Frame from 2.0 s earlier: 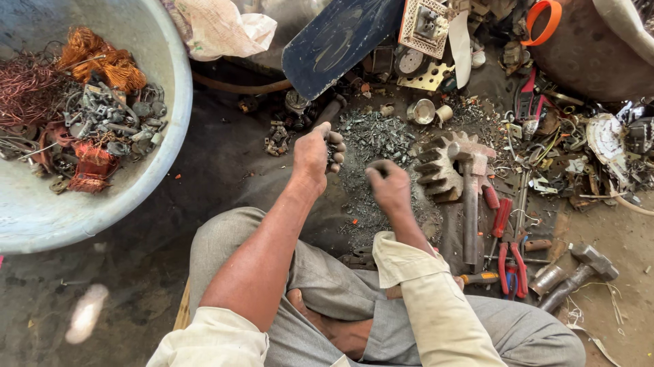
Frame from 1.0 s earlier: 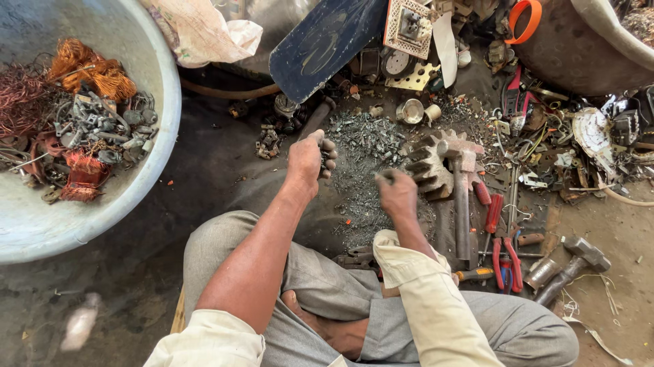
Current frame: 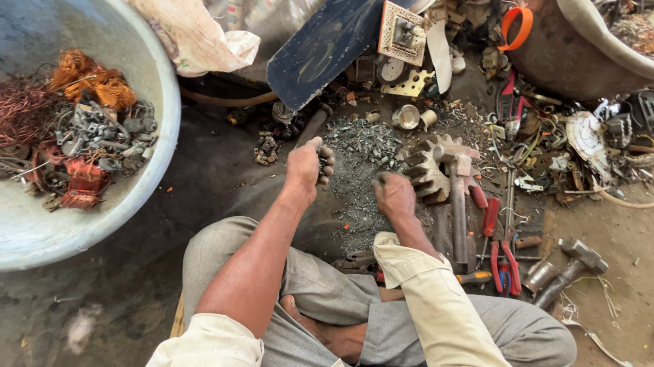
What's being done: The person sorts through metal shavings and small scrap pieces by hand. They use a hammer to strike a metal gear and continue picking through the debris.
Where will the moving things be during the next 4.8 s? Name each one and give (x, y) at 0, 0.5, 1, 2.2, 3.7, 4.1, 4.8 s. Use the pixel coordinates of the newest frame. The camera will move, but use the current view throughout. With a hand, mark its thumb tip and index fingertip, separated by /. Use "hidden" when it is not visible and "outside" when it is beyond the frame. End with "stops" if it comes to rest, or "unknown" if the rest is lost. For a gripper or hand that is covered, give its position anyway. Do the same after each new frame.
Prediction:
handful of small grey metal scraps: (320, 164) (327, 174) (308, 156) (296, 151) (314, 186) (288, 156) (291, 146)
left hand: (316, 138)/(327, 154) (329, 152)/(338, 165) (299, 130)/(310, 141) (284, 124)/(296, 135) (309, 160)/(319, 173) (275, 127)/(289, 138) (281, 119)/(294, 131)
right hand: (374, 179)/(377, 173) (379, 171)/(372, 157) (370, 209)/(366, 206) (384, 240)/(377, 228) (383, 230)/(385, 226) (365, 240)/(364, 235) (323, 162)/(321, 151)

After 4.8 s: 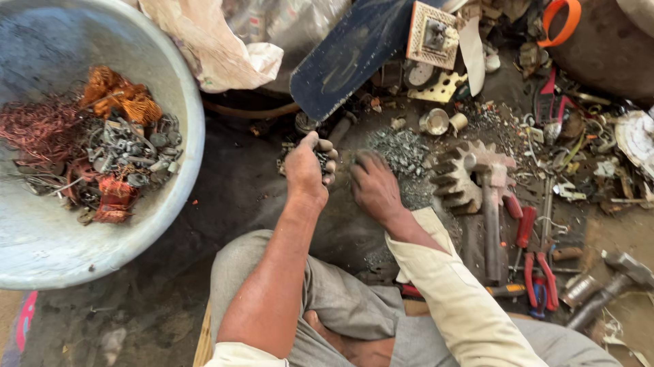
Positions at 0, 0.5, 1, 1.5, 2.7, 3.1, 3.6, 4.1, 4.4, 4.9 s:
rusty hammer with a slim metal handle: (490, 208) (490, 208) (490, 208) (490, 208) (490, 208) (490, 208) (490, 208) (489, 209) (510, 209) (535, 217)
handful of small grey metal scraps: (321, 161) (327, 176) (338, 181) (335, 176) (298, 170) (137, 145) hidden hidden hidden hidden
small brass-coloured metal fitting: hidden hidden hidden hidden (387, 216) (392, 211) (439, 231) (454, 195) (463, 190) hidden
left hand: (311, 135)/(324, 146) (320, 147)/(332, 161) (334, 154)/(344, 169) (332, 150)/(340, 164) (275, 146)/(306, 143) (81, 112)/(122, 131) (440, 236)/(436, 232) (452, 192)/(452, 193) (471, 189)/(465, 183) (430, 178)/(429, 177)
right hand: (352, 175)/(350, 165) (362, 207)/(367, 188) (387, 200)/(385, 194) (361, 211)/(361, 201) (392, 224)/(395, 214) (397, 220)/(398, 210) (438, 240)/(436, 230) (489, 226)/(511, 218) (505, 219)/(497, 226) (521, 244)/(550, 225)

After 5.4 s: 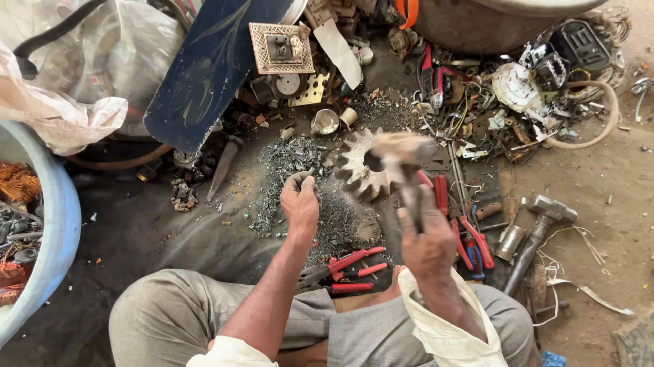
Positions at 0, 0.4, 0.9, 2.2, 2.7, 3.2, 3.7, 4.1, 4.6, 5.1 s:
rusty hammer with a slim metal handle: (410, 186) (405, 186) (405, 190) (380, 192) stops
left hand: (310, 178)/(312, 175) (312, 178)/(314, 176) (357, 171)/(357, 169) (321, 214)/(322, 218) (319, 213)/(319, 211) (315, 208)/(316, 215) (316, 209)/(318, 216) (318, 214)/(317, 225) (326, 215)/(324, 213) (321, 209)/(326, 212)
right hand: (395, 207)/(415, 179) (398, 211)/(417, 185) (404, 217)/(423, 195) (333, 219)/(332, 213) (337, 214)/(333, 219) (333, 223)/(330, 207) (331, 220)/(328, 207) (328, 222)/(327, 218) (334, 215)/(333, 217) (338, 212)/(333, 214)

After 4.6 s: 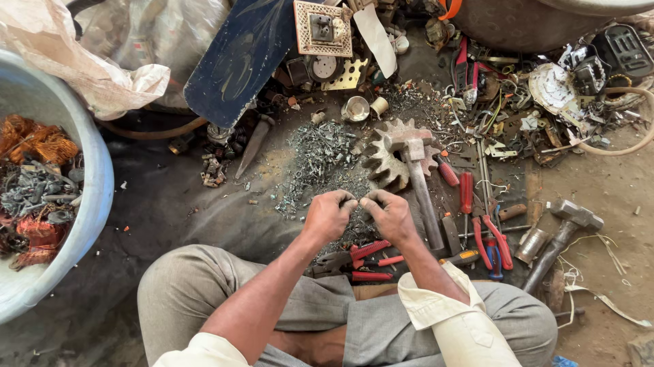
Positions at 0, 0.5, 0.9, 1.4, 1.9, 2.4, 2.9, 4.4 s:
left hand: (357, 200)/(354, 198) (352, 194)/(356, 197) (353, 200)/(354, 195) (354, 197)/(357, 194) (352, 193)/(354, 194) (350, 190)/(354, 192) (328, 176)/(345, 187) (350, 193)/(358, 192)
right hand: (365, 200)/(363, 203) (370, 198)/(364, 200) (367, 199)/(365, 191) (373, 196)/(370, 192) (375, 199)/(372, 188) (365, 202)/(366, 191) (365, 197)/(362, 192) (368, 199)/(363, 198)

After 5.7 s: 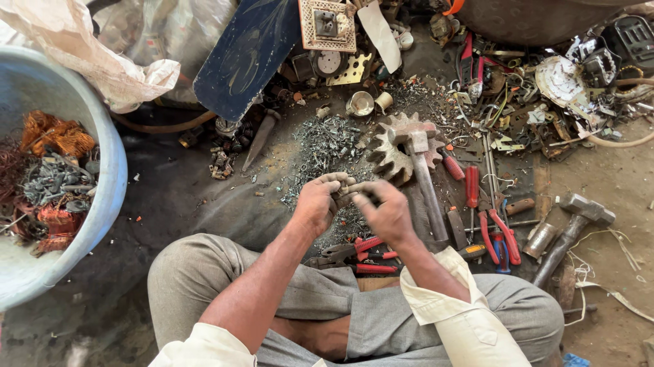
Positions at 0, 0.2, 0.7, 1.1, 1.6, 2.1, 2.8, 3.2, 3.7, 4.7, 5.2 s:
small brass-coloured metal fitting: (346, 191) (349, 186) (365, 186) (363, 185) (361, 184) hidden hidden hidden hidden hidden hidden
left hand: (336, 179)/(345, 175) (342, 181)/(351, 179) (358, 187)/(364, 186) (329, 169)/(333, 164) (354, 180)/(360, 187) (336, 172)/(349, 178) (82, 153)/(76, 164) (272, 158)/(256, 147) (278, 150)/(279, 155) (283, 151)/(286, 163) (269, 147)/(275, 160)
right hand: (359, 196)/(359, 186) (351, 194)/(354, 184) (367, 189)/(367, 196) (389, 180)/(385, 171) (365, 189)/(364, 182) (379, 186)/(376, 178) (363, 193)/(360, 188) (310, 184)/(310, 174) (327, 181)/(327, 176) (325, 187)/(328, 183) (308, 193)/(310, 186)

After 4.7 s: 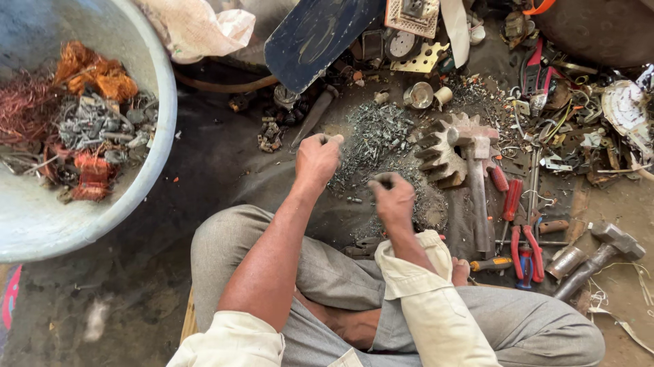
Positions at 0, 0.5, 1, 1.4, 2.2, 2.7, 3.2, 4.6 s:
left hand: (340, 137)/(338, 149) (326, 129)/(330, 145) (328, 124)/(332, 142) (337, 138)/(340, 151) (353, 151)/(352, 159) (363, 170)/(362, 179) (348, 132)/(360, 155) (341, 138)/(344, 156)
right hand: (371, 181)/(373, 178) (352, 184)/(355, 177) (358, 186)/(360, 179) (370, 181)/(370, 177) (366, 180)/(374, 171) (369, 177)/(370, 167) (384, 169)/(381, 161) (353, 184)/(356, 182)

